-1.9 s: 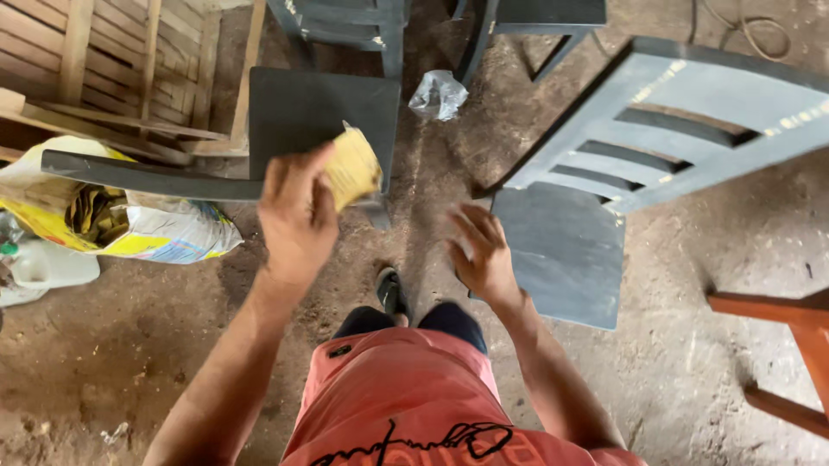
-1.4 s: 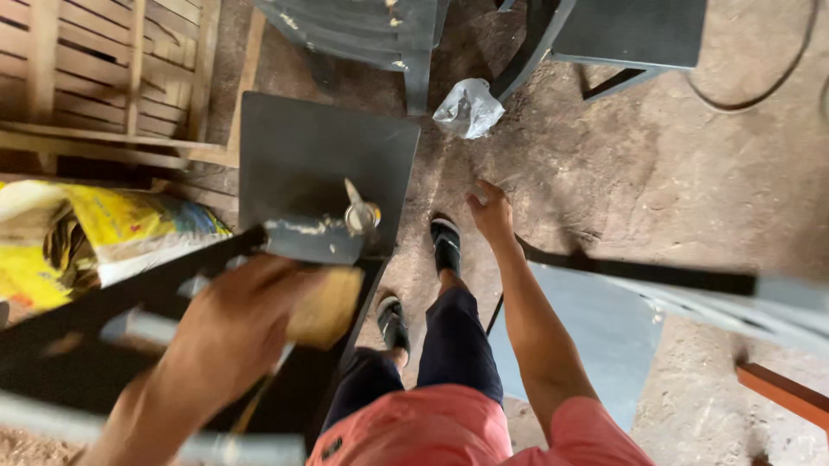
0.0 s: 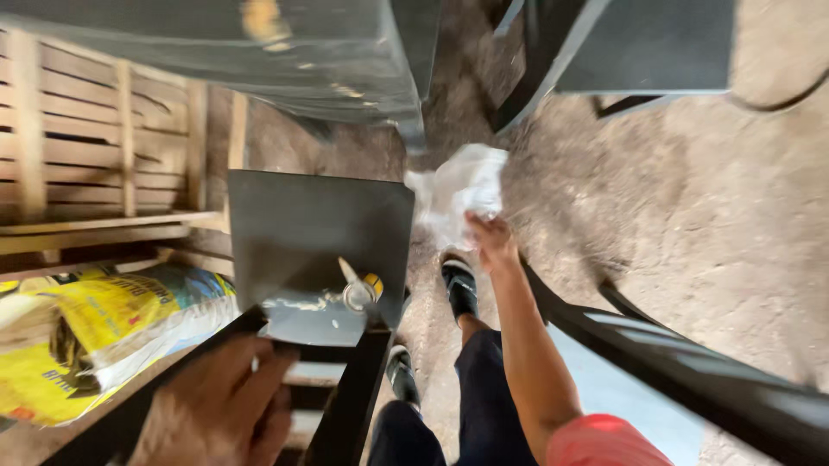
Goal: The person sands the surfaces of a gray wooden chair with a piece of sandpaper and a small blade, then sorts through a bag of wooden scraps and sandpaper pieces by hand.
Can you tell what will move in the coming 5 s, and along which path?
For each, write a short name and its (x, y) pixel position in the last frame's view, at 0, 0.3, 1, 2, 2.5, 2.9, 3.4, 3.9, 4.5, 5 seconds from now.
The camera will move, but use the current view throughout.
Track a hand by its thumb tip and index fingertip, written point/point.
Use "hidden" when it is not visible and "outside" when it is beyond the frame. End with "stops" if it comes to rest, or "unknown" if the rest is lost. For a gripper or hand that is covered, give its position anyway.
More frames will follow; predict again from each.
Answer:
small clear plastic bag: (460, 194) (436, 330) outside outside outside outside outside outside outside outside
left hand: (275, 394)/(280, 361) outside outside outside outside outside outside outside outside outside
right hand: (474, 215)/(481, 211) (476, 332)/(499, 304) outside outside outside outside outside outside outside outside

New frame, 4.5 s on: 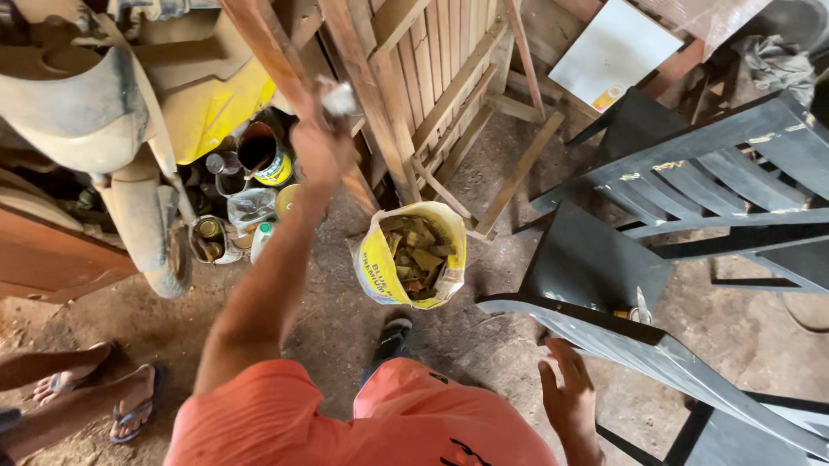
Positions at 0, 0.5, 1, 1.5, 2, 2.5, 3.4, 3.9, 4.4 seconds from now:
yellow-backed sandpaper piece: hidden hidden hidden hidden hidden hidden hidden (472, 314) (548, 463)
small clear plastic bag: (338, 98) (387, 68) (431, 66) (491, 63) (425, 88) outside outside hidden hidden
left hand: (341, 114)/(332, 89) (380, 75)/(379, 64) outside (472, 77)/(473, 65) (402, 145)/(395, 122) (365, 223)/(355, 207) (361, 251)/(355, 240) (486, 299)/(491, 282) (564, 446)/(546, 441)
right hand: (544, 364)/(550, 341) (535, 375)/(541, 356) (533, 380)/(542, 364) (504, 172)/(538, 131) (438, 90)/(434, 66) outside (433, 83)/(443, 62) (491, 319)/(489, 312) outside

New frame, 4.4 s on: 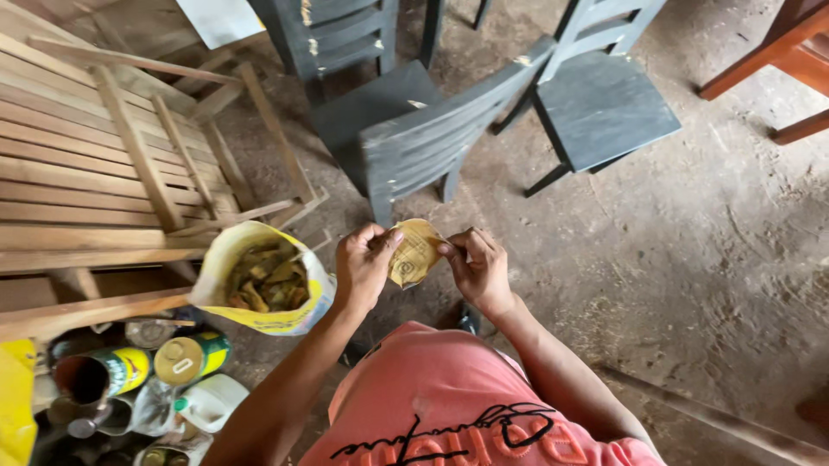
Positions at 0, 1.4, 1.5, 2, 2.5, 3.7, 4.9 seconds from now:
yellow-backed sandpaper piece: (413, 252) (323, 346) (302, 345) (284, 257) hidden hidden (284, 249)
yellow and white sack of scraps: (266, 278) (266, 278) (266, 278) (295, 238) (330, 295) (323, 262) (317, 236)
left hand: (402, 231)/(398, 244) (325, 349)/(329, 335) (299, 343)/(308, 336) (276, 268)/(277, 263) (311, 281)/(310, 280) (321, 240)/(323, 240) (286, 246)/(293, 244)
right hand: (444, 243)/(453, 244) (339, 338)/(338, 330) (321, 340)/(319, 328) (297, 237)/(288, 223) (325, 296)/(313, 284) (332, 297)/(312, 269) (341, 237)/(330, 216)

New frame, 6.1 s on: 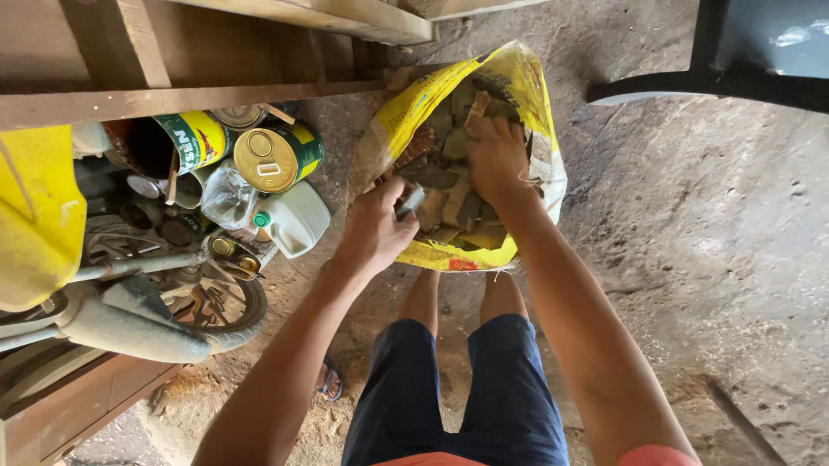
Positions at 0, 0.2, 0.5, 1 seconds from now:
yellow-backed sandpaper piece: (409, 201) (407, 193) (400, 187) hidden
bunch of gray-brown sandpaper scraps: hidden (477, 163) (455, 162) (471, 172)
left hand: (410, 215)/(410, 196) (412, 199)/(406, 194) (413, 184)/(398, 191) (422, 183)/(384, 143)
right hand: (474, 153)/(470, 146) (492, 163)/(493, 151) (453, 152)/(465, 148) (478, 171)/(478, 165)

